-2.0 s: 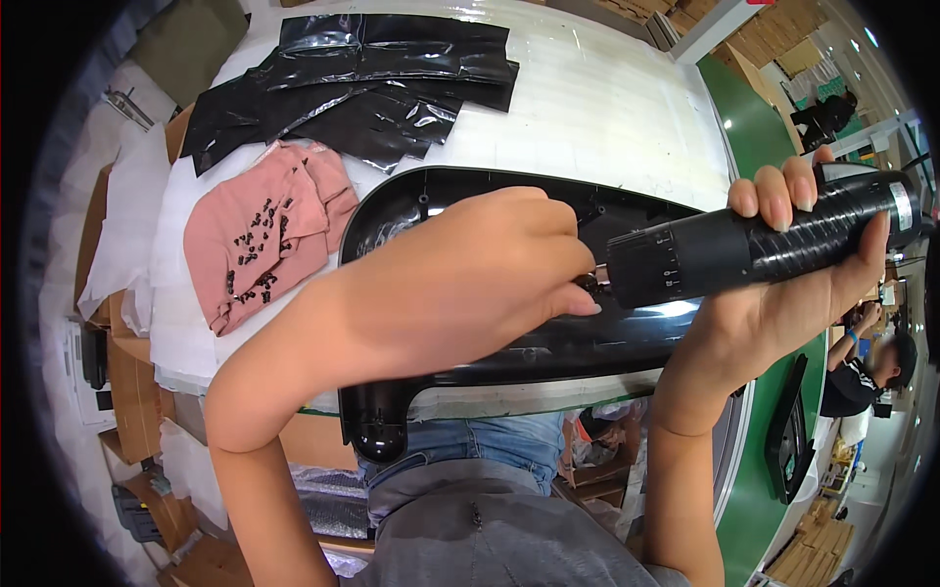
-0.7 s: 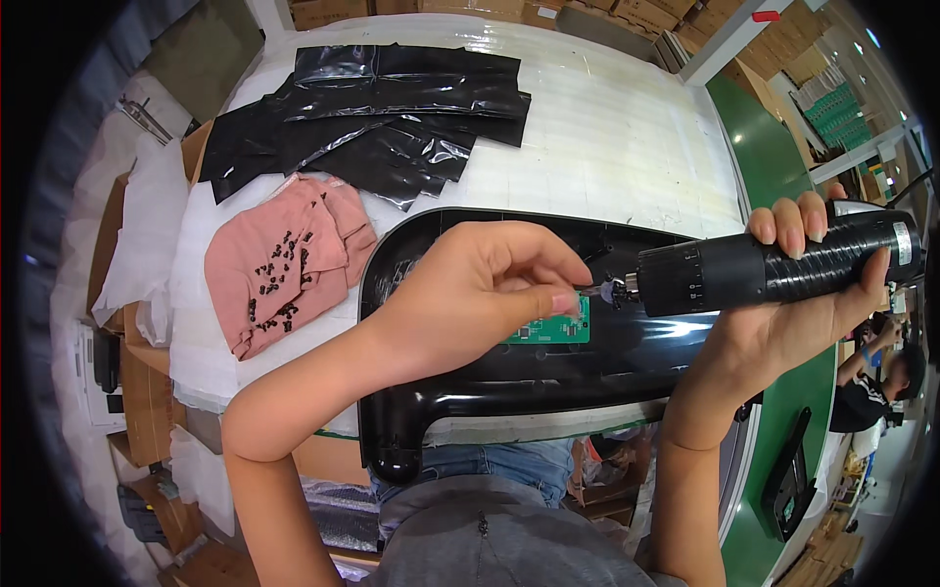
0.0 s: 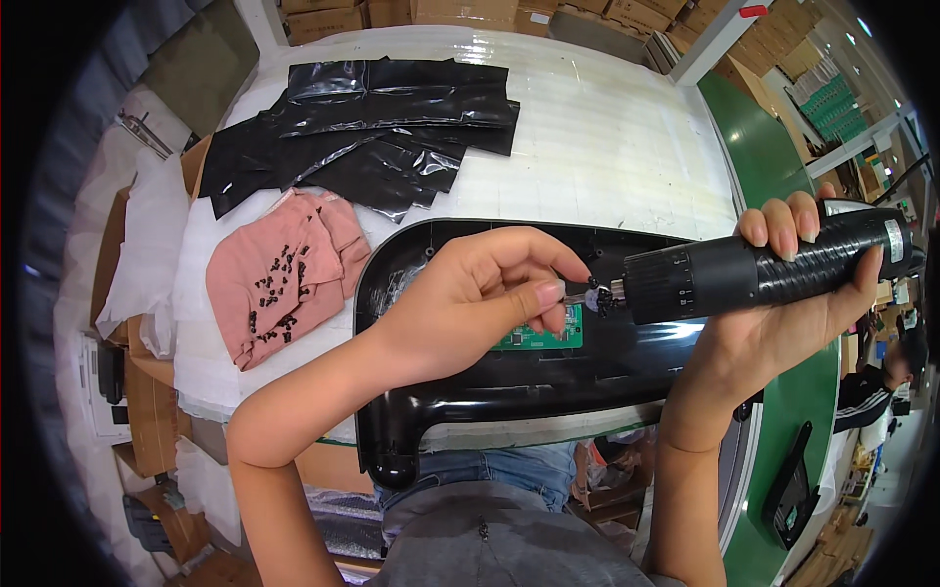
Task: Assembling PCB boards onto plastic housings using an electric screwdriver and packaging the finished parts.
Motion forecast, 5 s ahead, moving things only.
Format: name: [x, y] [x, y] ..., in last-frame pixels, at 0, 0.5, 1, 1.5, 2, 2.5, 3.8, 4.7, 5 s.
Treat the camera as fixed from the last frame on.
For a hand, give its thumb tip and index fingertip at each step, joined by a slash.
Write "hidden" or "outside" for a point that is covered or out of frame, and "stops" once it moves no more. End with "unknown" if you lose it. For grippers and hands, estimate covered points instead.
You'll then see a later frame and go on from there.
black electric screwdriver: [756, 271] [755, 269] [758, 280] [760, 284] [754, 290] [716, 250] [707, 289] [709, 299] [711, 305]
left hand: [560, 292]/[577, 279] [558, 295]/[575, 281] [560, 277]/[574, 263] [554, 275]/[567, 268] [550, 276]/[558, 248] [483, 348]/[499, 292] [527, 365]/[532, 318] [502, 358]/[498, 351] [504, 360]/[499, 352]
right hand: [874, 258]/[828, 188] [873, 257]/[824, 183] [876, 269]/[826, 187] [880, 290]/[836, 202] [877, 295]/[832, 197] [754, 240]/[715, 180] [827, 287]/[759, 176] [845, 288]/[776, 179] [845, 293]/[777, 184]

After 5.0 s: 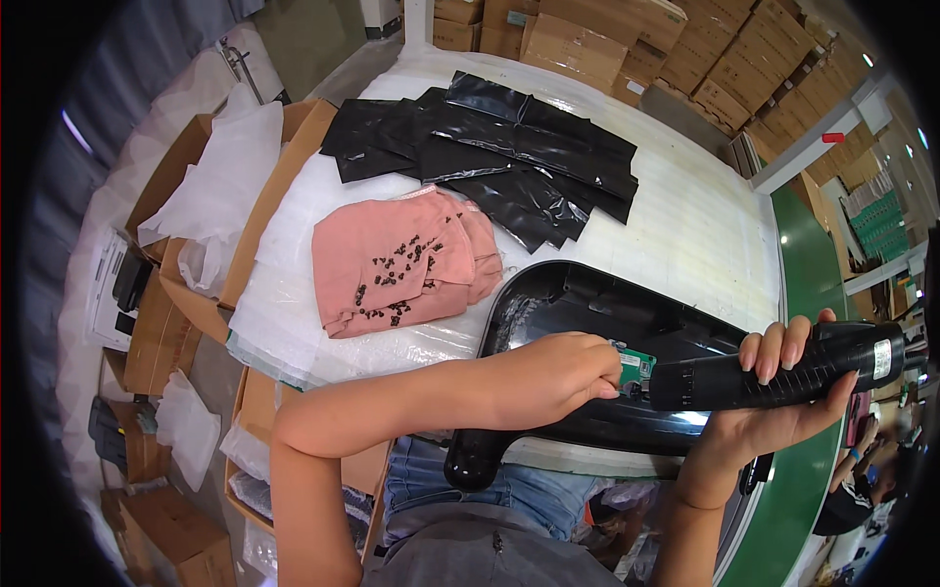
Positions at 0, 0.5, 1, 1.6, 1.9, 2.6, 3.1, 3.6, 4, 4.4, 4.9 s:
black electric screwdriver: [771, 373] [756, 373] [738, 359] [701, 364] [686, 364] [740, 335] [734, 339] [742, 332] [754, 337] [752, 336] [751, 319]
left hand: [612, 390]/[605, 384] [600, 407]/[591, 388] [547, 374]/[584, 356] [542, 371]/[577, 350] [546, 370]/[573, 353] [594, 377]/[593, 362] [599, 377]/[588, 360] [590, 365]/[582, 355] [596, 376]/[589, 366] [600, 376]/[591, 370] [595, 346]/[602, 326]
right hand: [854, 374]/[826, 300] [843, 376]/[809, 295] [795, 371]/[758, 283] [744, 386]/[728, 292] [703, 387]/[704, 306] [839, 328]/[786, 245] [819, 324]/[777, 265] [815, 317]/[776, 267] [837, 325]/[801, 275] [835, 321]/[798, 274] [822, 302]/[780, 253]

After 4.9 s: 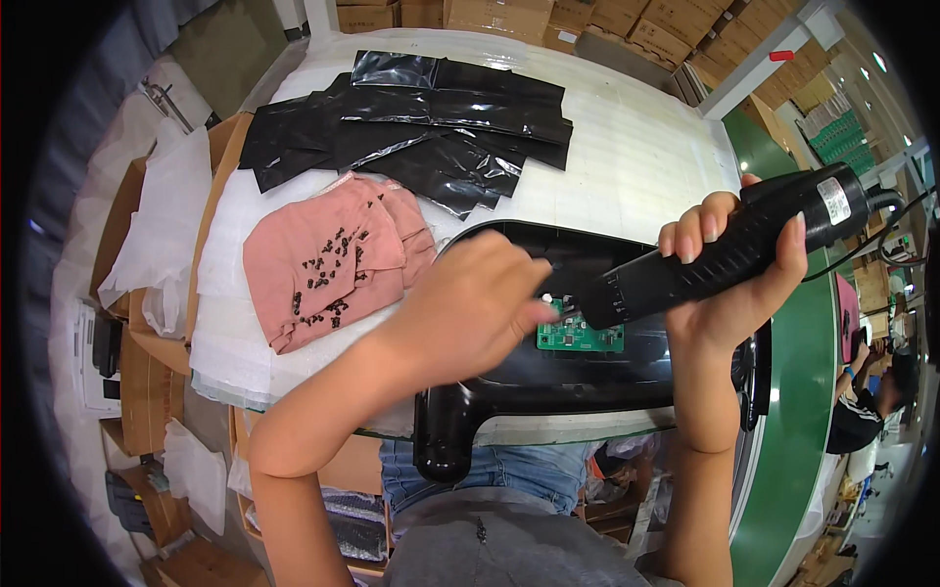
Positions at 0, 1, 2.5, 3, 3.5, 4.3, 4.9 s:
black electric screwdriver: [720, 252] [697, 251] [746, 203] [735, 190] [723, 194] [713, 198] [680, 194]
left hand: [545, 309]/[549, 286] [476, 242]/[479, 226] [509, 272]/[521, 258] [534, 297]/[532, 294] [531, 295]/[535, 291] [519, 303]/[530, 296] [433, 359]/[407, 306]
right hand: [801, 223]/[742, 173] [638, 253]/[647, 202] [807, 165]/[777, 158] [767, 154]/[755, 162] [751, 157]/[741, 167] [742, 158]/[732, 169] [704, 155]/[688, 162]

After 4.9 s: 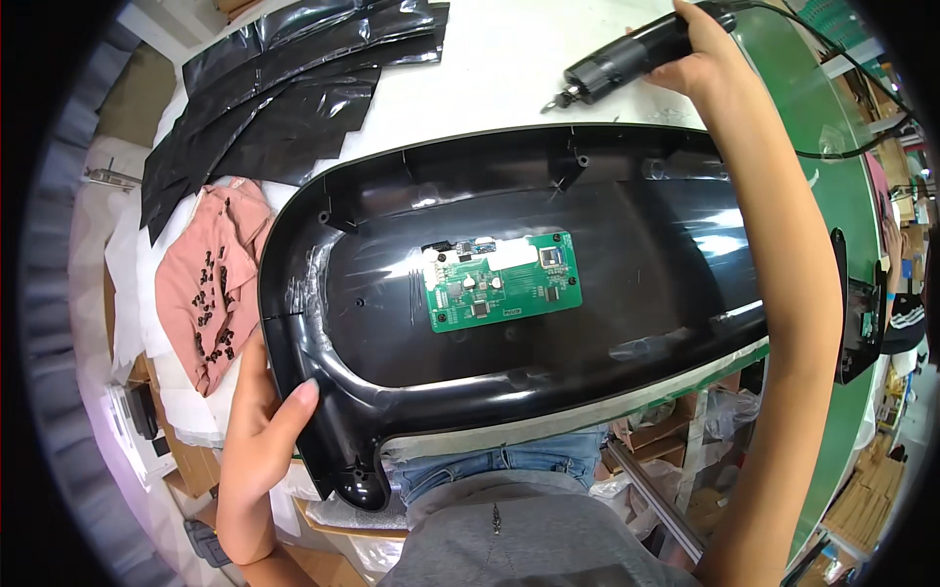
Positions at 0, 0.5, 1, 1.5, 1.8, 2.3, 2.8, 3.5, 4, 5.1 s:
black electric screwdriver: [643, 51] [636, 54] [640, 53] [640, 53] [640, 53] [640, 53] [640, 53] [645, 45] [647, 43] [553, 48]
black plastic housing with green circuit board: [536, 279] [572, 276] [603, 345] [813, 553] [800, 546] [810, 522] [803, 557] hidden hidden hidden
left hand: [307, 380]/[284, 315] [273, 390]/[309, 355] [307, 425]/[350, 351] [695, 566]/[721, 532] [755, 557]/[761, 520] [757, 546]/[767, 511] [499, 495]/[529, 463] [182, 396]/[177, 377] [188, 355]/[183, 331] [190, 364]/[188, 346]
right hand: outside/[637, 5] outside/[703, 29] [887, 480]/[918, 409] outside/[744, 559] outside/[756, 571] [767, 556]/[773, 544] [810, 504]/[826, 490] [582, 91]/[571, 78] [591, 85]/[574, 69] [498, 42]/[502, 57]

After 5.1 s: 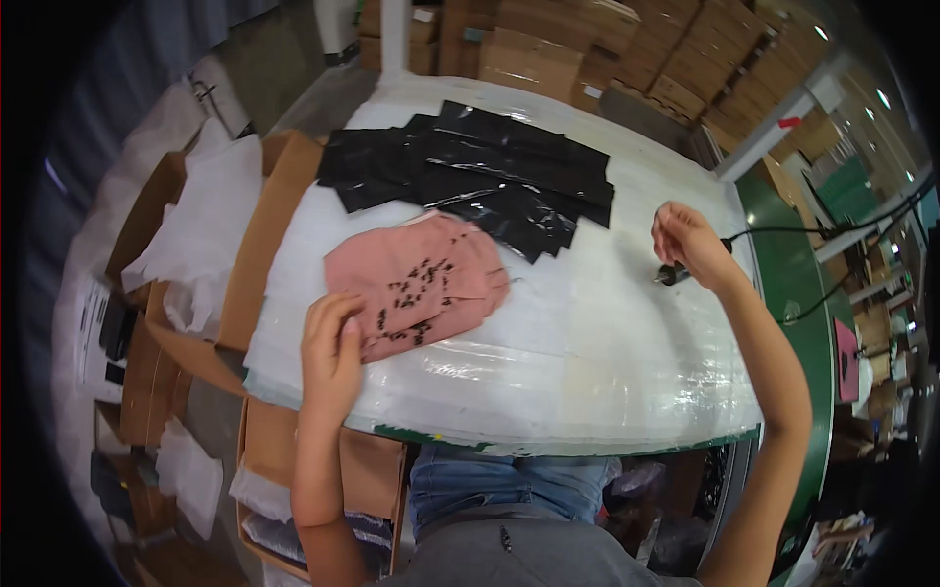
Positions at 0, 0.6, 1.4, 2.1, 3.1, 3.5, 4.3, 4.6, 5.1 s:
left hand: [354, 324]/[360, 310] [370, 278]/[361, 262] [360, 289]/[328, 273] [419, 299]/[414, 291] [411, 287]/[406, 283] [413, 290]/[409, 286] [414, 286]/[408, 282] [411, 293]/[408, 289] [420, 296]/[416, 291]
right hand: [655, 237]/[654, 246] [468, 212]/[475, 225] [472, 247]/[481, 236] [501, 229]/[501, 234] [428, 301]/[455, 284] [449, 310]/[457, 294] [486, 299]/[474, 278] [496, 291]/[479, 292] [526, 276]/[512, 291]

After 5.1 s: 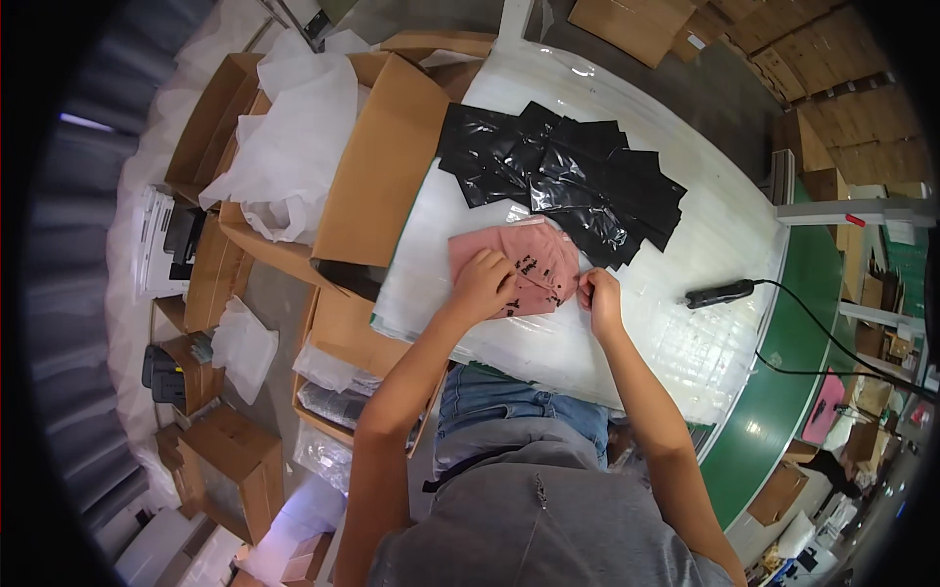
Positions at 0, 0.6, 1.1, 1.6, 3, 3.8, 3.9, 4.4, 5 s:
left hand: [512, 277]/[510, 274] [516, 266]/[512, 263] [514, 264]/[508, 264] [512, 259]/[507, 261] [553, 329]/[553, 314] [542, 321]/[535, 315] [548, 363]/[543, 355] [489, 292]/[492, 275] [502, 287]/[503, 275]
right hand: [589, 273]/[576, 283] [573, 283]/[574, 291] [544, 297]/[559, 307] [546, 312]/[557, 313] [587, 299]/[580, 315] [548, 332]/[537, 333] [548, 339]/[536, 337] [523, 274]/[510, 279] [511, 256]/[509, 253]

